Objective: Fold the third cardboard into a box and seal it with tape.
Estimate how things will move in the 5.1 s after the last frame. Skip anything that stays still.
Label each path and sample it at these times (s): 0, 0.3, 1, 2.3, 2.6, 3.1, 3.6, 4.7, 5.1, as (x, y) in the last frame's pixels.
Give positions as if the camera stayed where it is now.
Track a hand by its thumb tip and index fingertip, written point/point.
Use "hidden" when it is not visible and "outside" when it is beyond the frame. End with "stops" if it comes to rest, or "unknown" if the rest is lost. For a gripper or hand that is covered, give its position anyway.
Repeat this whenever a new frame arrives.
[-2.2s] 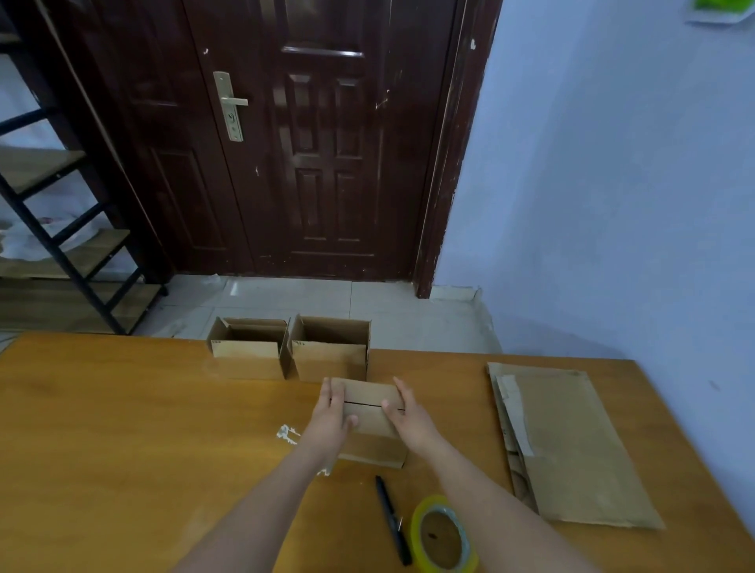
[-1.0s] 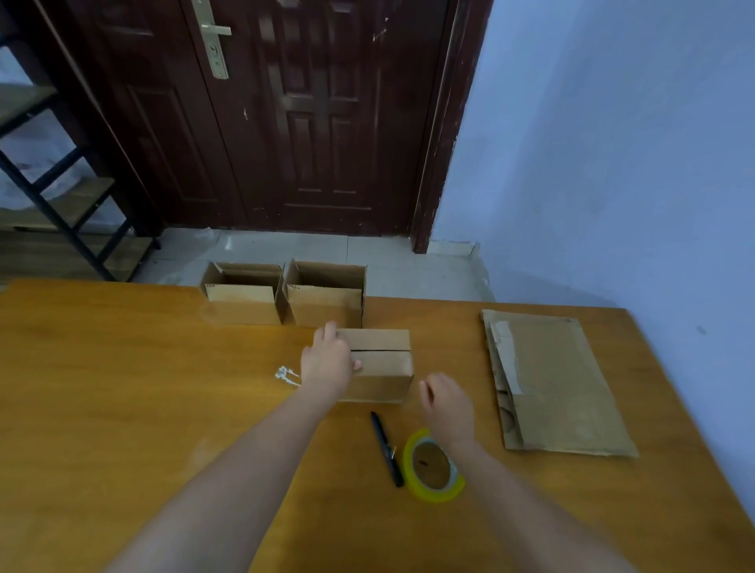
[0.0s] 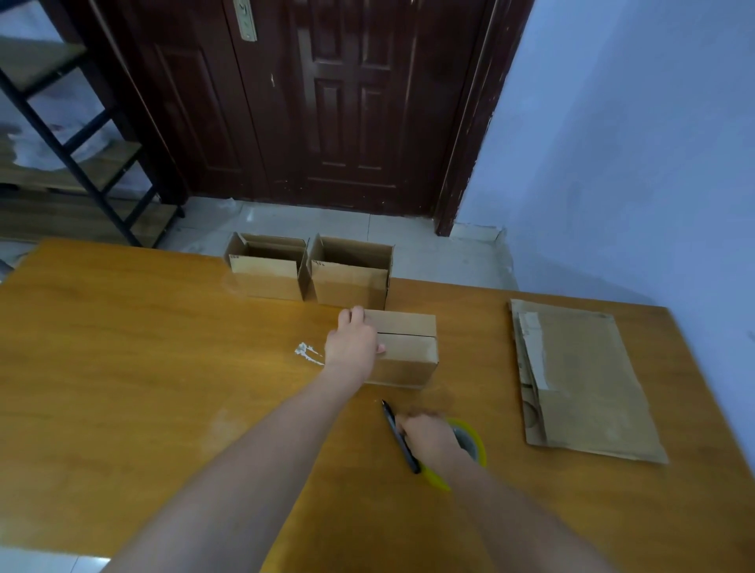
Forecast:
small cardboard box: (396, 347) (398, 346) (398, 346) (395, 354) (384, 358) (415, 353) stops
yellow tape roll: (455, 452) (456, 452) (455, 446) (464, 339) (425, 332) (421, 327) (414, 316) (415, 308) (448, 309)
left hand: (380, 338)/(361, 312) (380, 338)/(362, 312) (380, 338)/(363, 313) (381, 340)/(384, 326) (368, 316)/(380, 315) (395, 292)/(395, 300) (374, 286)/(382, 296) (362, 306)/(363, 302) (362, 305)/(364, 304)
right hand: (419, 432)/(407, 431) (417, 434)/(401, 423) (408, 437)/(387, 426) (453, 284)/(454, 281) (392, 293)/(389, 291) (381, 286)/(375, 285) (404, 276)/(414, 250) (399, 293)/(406, 298) (413, 300)/(438, 299)

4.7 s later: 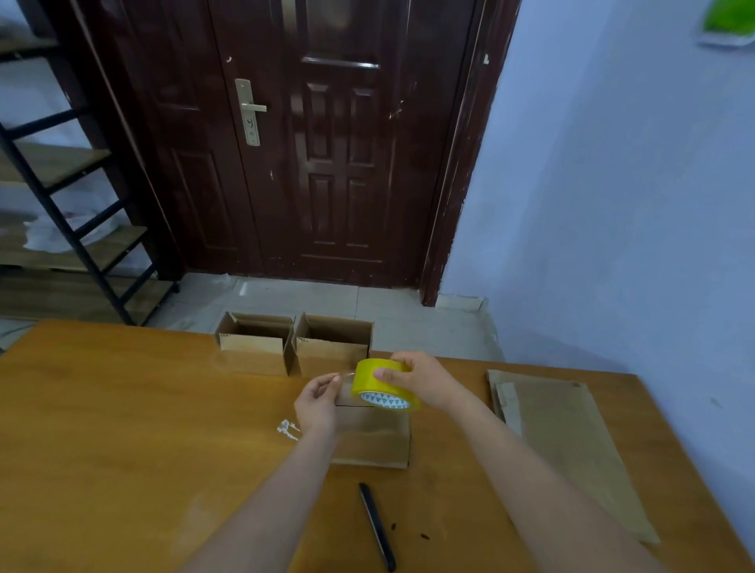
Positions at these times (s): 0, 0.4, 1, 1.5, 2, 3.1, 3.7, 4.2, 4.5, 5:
small cardboard box: (370, 428) (370, 428) (370, 428) (370, 428) (370, 428) (382, 417) (380, 420) stops
yellow tape roll: (386, 384) (417, 384) (446, 400) (462, 380) (478, 393) (491, 410) (475, 419) (452, 424) stops
left hand: (341, 382)/(342, 378) (341, 381)/(343, 380) (345, 385)/(347, 379) (333, 356)/(339, 354) (314, 335)/(319, 333) (333, 389)/(339, 387) (326, 390)/(328, 387) (321, 389)/(325, 384) (321, 392)/(325, 388) (321, 394)/(325, 394)
right hand: (373, 370)/(380, 373) (387, 376)/(411, 373) (422, 378)/(435, 389) (439, 358)/(461, 369) (459, 351)/(474, 378) (466, 378)/(480, 396) (449, 398)/(467, 410) (427, 410)/(444, 418) (430, 411)/(443, 416) (434, 410)/(443, 417)

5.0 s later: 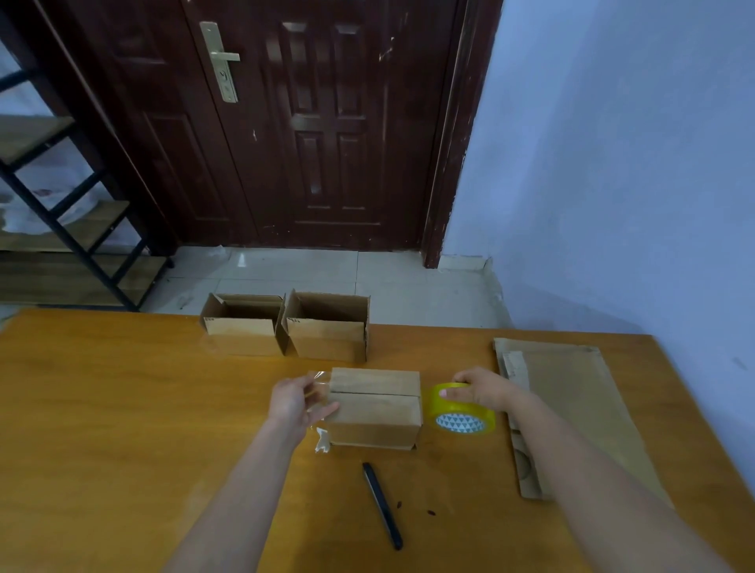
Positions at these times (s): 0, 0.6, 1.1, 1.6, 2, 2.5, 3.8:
left hand: (315, 379)/(320, 379) (311, 390)/(315, 389) (327, 393)/(334, 398) (312, 385)/(313, 393) (372, 377)/(343, 351) (422, 389)/(414, 356) (407, 424)/(423, 376)
right hand: (437, 390)/(447, 396) (436, 391)/(445, 395) (427, 391)/(442, 399) (424, 395)/(431, 390) (422, 393)/(433, 384) (424, 395)/(435, 382) (402, 476)/(414, 477)

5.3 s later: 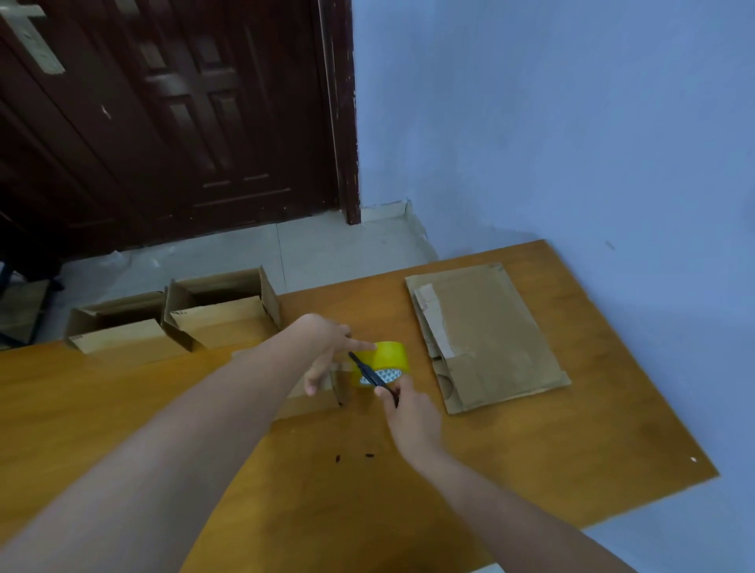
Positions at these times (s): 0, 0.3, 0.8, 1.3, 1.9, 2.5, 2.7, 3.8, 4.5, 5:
small cardboard box: (307, 392) (303, 390) (291, 390) (290, 385) (288, 385) (276, 384) stops
yellow tape roll: (382, 364) (382, 364) (382, 364) (369, 368) (372, 368) (370, 368) (371, 370) (402, 403) (404, 400) (394, 413)
black utility knife: (373, 377) (373, 430) (321, 488) (332, 487) stops
left hand: (306, 396)/(375, 341) (306, 392)/(374, 340) (309, 392)/(362, 327) (312, 390)/(333, 329) (313, 387)/(340, 348) (304, 400)/(330, 358) (310, 399)/(329, 373) (382, 379)/(368, 387) (376, 404)/(374, 419) (345, 463)/(350, 459)
right hand: (378, 383)/(392, 390) (381, 442)/(386, 432) (347, 479)/(347, 471) (372, 337)/(363, 327) (344, 356)/(343, 357) (345, 352)/(342, 362) (349, 354)/(343, 361) (376, 374)/(370, 378) (386, 403)/(376, 345) (389, 440)/(366, 433)

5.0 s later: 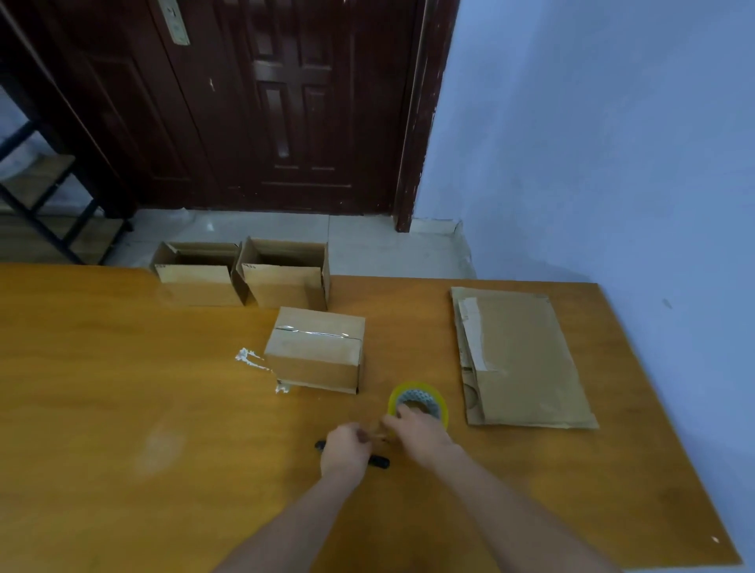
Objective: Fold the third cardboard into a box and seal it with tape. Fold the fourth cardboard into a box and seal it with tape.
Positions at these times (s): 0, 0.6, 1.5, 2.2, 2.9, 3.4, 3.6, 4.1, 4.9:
small cardboard box: (316, 348) (316, 348) (316, 348) (316, 348) (328, 348) (397, 281) (400, 267) (398, 269) (376, 268)
yellow tape roll: (418, 408) (406, 417) stops
left hand: (364, 439)/(368, 437) (359, 441)/(340, 438) (344, 429)/(346, 429) (347, 303)/(348, 310) (315, 322)/(293, 326) (370, 304)/(363, 280) (373, 304)/(362, 274) (381, 304)/(358, 277) (396, 341)/(383, 337)
right hand: (409, 430)/(387, 418) (374, 435)/(377, 419) (380, 423)/(378, 423) (388, 329)/(392, 331) (347, 318)/(362, 334) (415, 282)/(436, 279) (437, 279)/(443, 279) (419, 306)/(426, 282) (474, 317)/(472, 307)

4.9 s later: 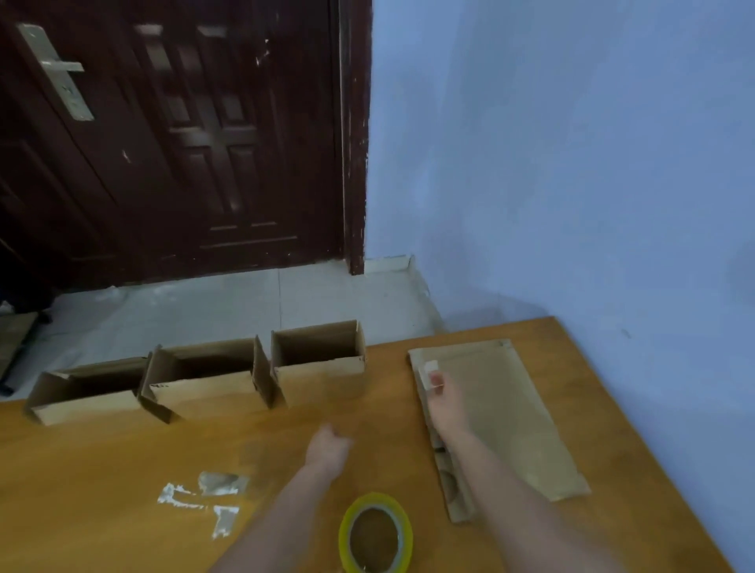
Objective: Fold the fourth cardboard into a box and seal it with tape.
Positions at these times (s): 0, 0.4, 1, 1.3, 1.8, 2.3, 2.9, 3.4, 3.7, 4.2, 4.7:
cardboard box with white tape strip: (490, 408) (483, 412) (488, 406) (487, 382) (471, 309) (353, 388) (293, 456) (285, 469) (287, 467) (288, 469) (284, 474)
left hand: (353, 440)/(339, 433) (451, 443)/(432, 430) (458, 419)/(453, 414) (456, 386)/(457, 389) (428, 300)/(437, 283) (329, 360)/(339, 357) (260, 484)/(268, 482) (197, 465)/(153, 457) (211, 471)/(198, 458) (223, 478)/(205, 457) (251, 523)/(226, 454)
right hand: (437, 393)/(433, 379) (518, 426)/(558, 413) (551, 401)/(556, 410) (568, 381)/(560, 394) (573, 341)/(553, 333) (444, 337)/(406, 345) (357, 431)/(333, 424) (322, 420)/(323, 406) (314, 437)/(324, 406) (320, 413)/(324, 422) (319, 451)/(334, 399)

